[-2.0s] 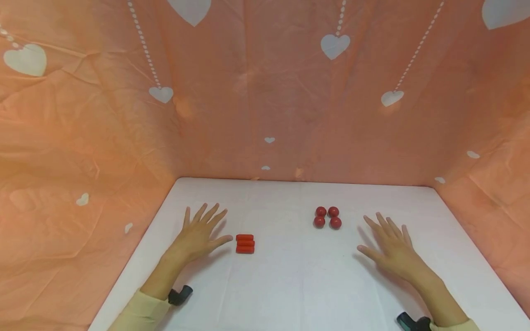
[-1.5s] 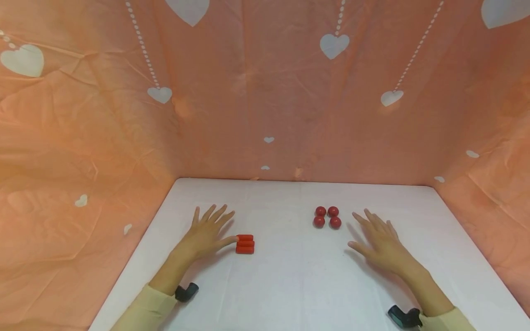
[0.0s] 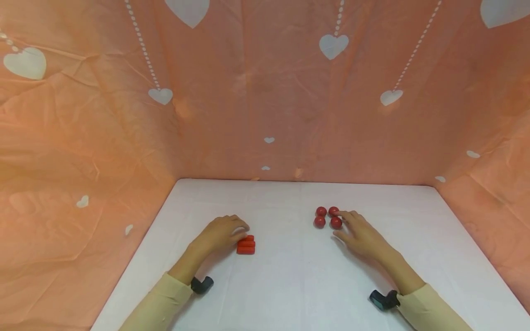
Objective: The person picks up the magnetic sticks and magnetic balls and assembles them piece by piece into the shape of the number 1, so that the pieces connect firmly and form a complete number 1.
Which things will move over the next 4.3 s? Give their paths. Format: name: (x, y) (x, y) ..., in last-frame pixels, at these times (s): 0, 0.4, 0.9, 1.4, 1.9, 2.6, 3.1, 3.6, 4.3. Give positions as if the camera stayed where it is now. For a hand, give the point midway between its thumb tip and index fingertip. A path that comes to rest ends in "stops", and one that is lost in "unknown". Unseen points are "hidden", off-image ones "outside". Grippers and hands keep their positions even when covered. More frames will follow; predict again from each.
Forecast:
red magnetic stick: (247, 238) (247, 238) (246, 237) (248, 229) (255, 227) (271, 227) (281, 231) (288, 234) (292, 237)
red magnetic ball: (336, 222) (336, 222) (338, 225) (337, 225) (330, 225) (318, 224) (309, 226) (305, 229) (303, 230)
left hand: (243, 234) (242, 238) (241, 238) (244, 233) (252, 229) (269, 230) (278, 234) (284, 238) (288, 240)
right hand: (333, 224) (331, 225) (332, 228) (332, 228) (325, 227) (315, 227) (305, 228) (301, 231) (300, 232)

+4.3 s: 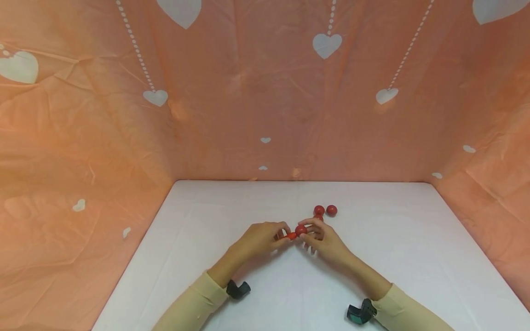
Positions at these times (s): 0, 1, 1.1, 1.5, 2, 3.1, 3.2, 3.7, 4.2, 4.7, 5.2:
red magnetic stick: (289, 236) (309, 238) (313, 237) (320, 233) (322, 233) (322, 233) (322, 233) (321, 233) stops
red magnetic ball: (301, 230) (322, 229) (324, 227) (331, 223) stops
red magnetic ball: (319, 219) (319, 219) (319, 219) (319, 219) (319, 219) (315, 221) (314, 221) (310, 222) (304, 228) (303, 234) (305, 235)
left hand: (285, 240) (296, 237) (298, 235) (303, 228) (309, 220) (313, 223) (313, 223) (309, 223) (302, 229) (301, 236) (303, 237)
right hand: (297, 232) (315, 229) (318, 228) (325, 223) stops

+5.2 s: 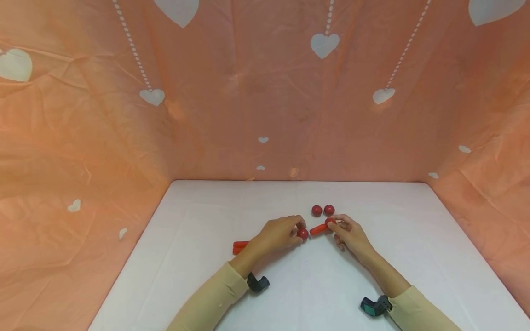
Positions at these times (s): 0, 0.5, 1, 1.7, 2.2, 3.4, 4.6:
left hand: (301, 236) (301, 235) (299, 234) (299, 232) (299, 230) (302, 234) (290, 227)
right hand: (325, 222) (325, 223) (323, 225) (324, 222) (321, 225) (308, 233) (310, 230)

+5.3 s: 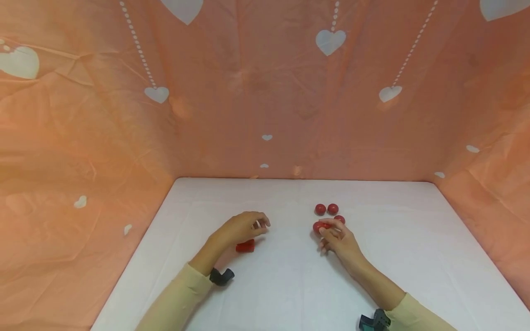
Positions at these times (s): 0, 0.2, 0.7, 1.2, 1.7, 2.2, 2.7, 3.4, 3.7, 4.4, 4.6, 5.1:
red magnetic stick: (247, 243) (247, 243) (247, 243) (247, 242) (245, 242) (246, 238) (257, 230) (274, 227) (282, 224) (297, 233) (301, 234) (308, 235)
left hand: (264, 231) (257, 234) (245, 240) (242, 243) (240, 242) (242, 241) (254, 233) (270, 231) (278, 230) (294, 236) (298, 238) (304, 239)

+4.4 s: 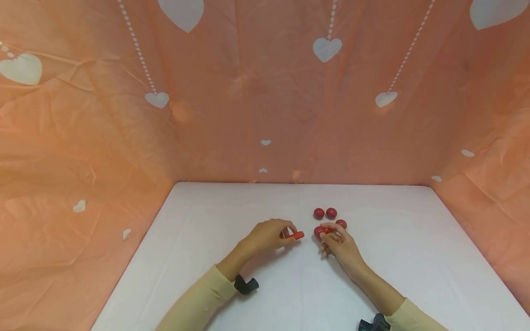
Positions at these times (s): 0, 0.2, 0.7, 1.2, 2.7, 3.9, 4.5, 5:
red magnetic stick: (296, 236) (300, 237) (306, 239) stops
left hand: (293, 240) (297, 241) (303, 243) (305, 240) (307, 217) (317, 213) (315, 215) (310, 214)

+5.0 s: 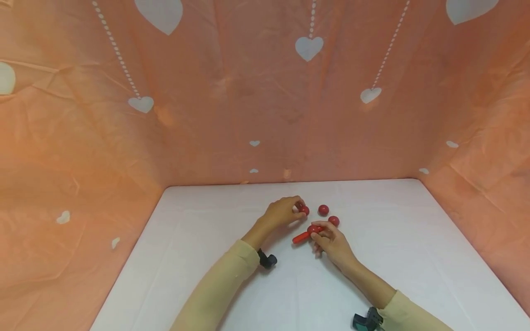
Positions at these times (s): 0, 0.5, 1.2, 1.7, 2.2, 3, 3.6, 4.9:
red magnetic ball: (305, 211) (296, 212) (285, 220) (281, 232) (281, 240) (287, 245) stops
left hand: (302, 212) (293, 213) (283, 222) (279, 233) (279, 243) (285, 248) (282, 245) (244, 250)

